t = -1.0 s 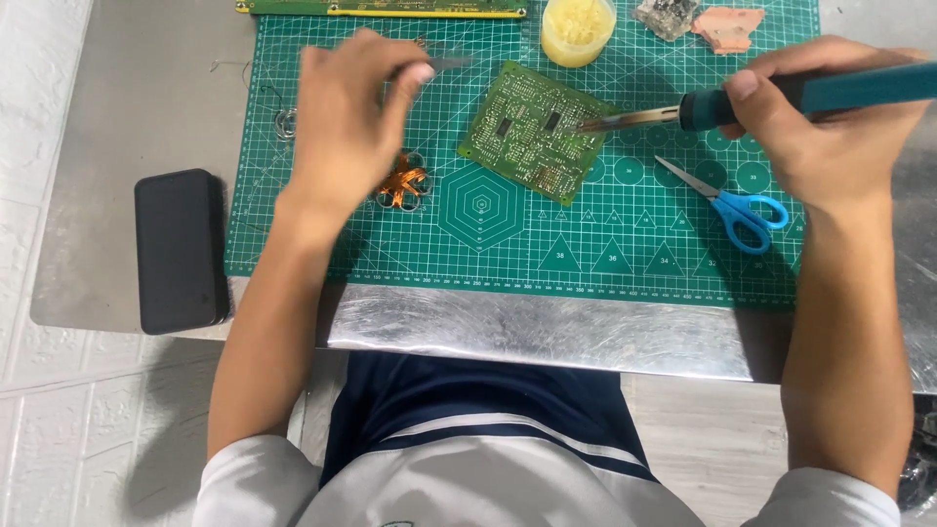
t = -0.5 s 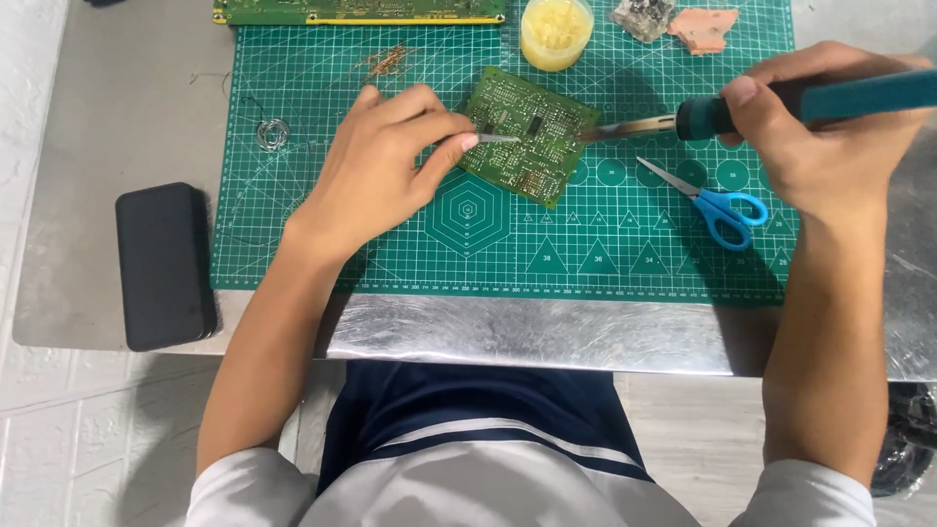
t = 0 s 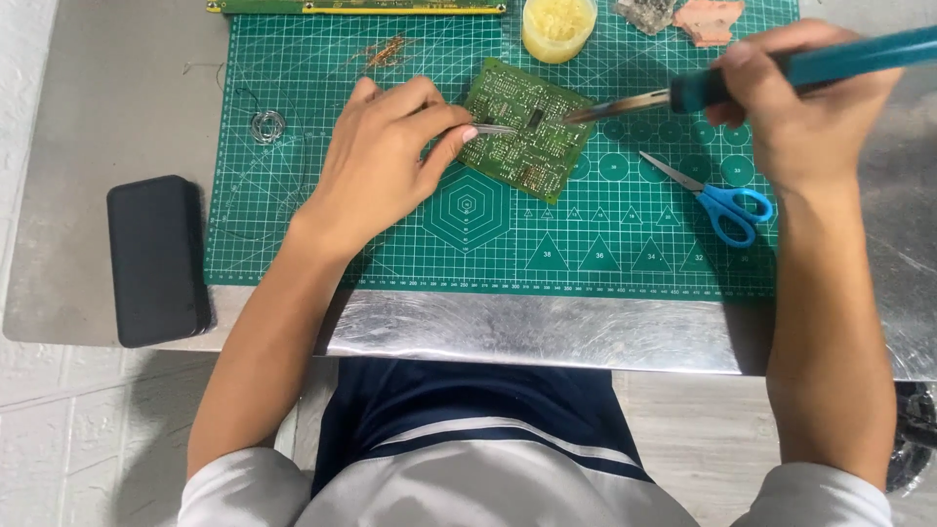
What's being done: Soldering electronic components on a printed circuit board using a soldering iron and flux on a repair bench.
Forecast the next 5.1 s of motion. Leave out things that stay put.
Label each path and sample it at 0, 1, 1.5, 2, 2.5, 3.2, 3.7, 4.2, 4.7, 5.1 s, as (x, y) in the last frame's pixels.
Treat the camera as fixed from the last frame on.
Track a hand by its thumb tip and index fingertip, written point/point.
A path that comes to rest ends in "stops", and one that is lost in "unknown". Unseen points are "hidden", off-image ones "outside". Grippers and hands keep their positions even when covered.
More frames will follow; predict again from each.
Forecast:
teal-handled soldering iron: (750, 79) (796, 45) (859, 33) (840, 36) (831, 41) (831, 39) (829, 40) (830, 38) (830, 39) (808, 46)
metal tweezers: (471, 129) (481, 195) (485, 228) stops
thin wooden applicator stick: hidden hidden hidden outside (563, 6) (565, 16) (567, 22) (567, 25) (566, 21) (541, 84)
small tub of yellow flux: (558, 25) (558, 25) (558, 25) (561, 35) (563, 37) (569, 45) stops
left hand: (468, 130)/(469, 120) (492, 222)/(494, 212) outside/(554, 10) outside outside outside/(522, 7) outside/(557, 4) outside/(522, 11) outside/(525, 17) (548, 43)/(519, 75)
right hand: (734, 41)/(737, 62) outside/(803, 36) outside/(858, 29) outside/(837, 23) outside/(835, 32) outside/(836, 28) outside/(831, 30) outside/(837, 24) outside/(842, 16) outside/(822, 18)

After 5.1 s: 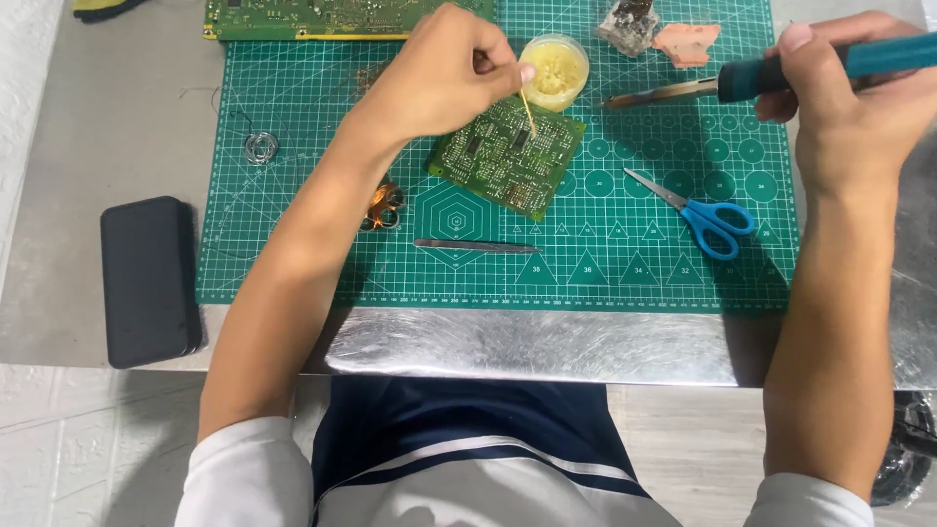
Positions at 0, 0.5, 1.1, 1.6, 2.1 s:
teal-handled soldering iron: (780, 72) (767, 79) (756, 84) (755, 91) (704, 101)
thin wooden applicator stick: (527, 108) (520, 123) (504, 143) (519, 148) (509, 148)
left hand: (533, 70)/(505, 100) (527, 96)/(503, 105) (499, 151)/(484, 146) (507, 152)/(490, 163) (495, 153)/(480, 160)
right hand: (796, 27)/(792, 45) (783, 33)/(781, 53) (771, 41)/(768, 59) (760, 50)/(756, 64) (685, 71)/(689, 82)

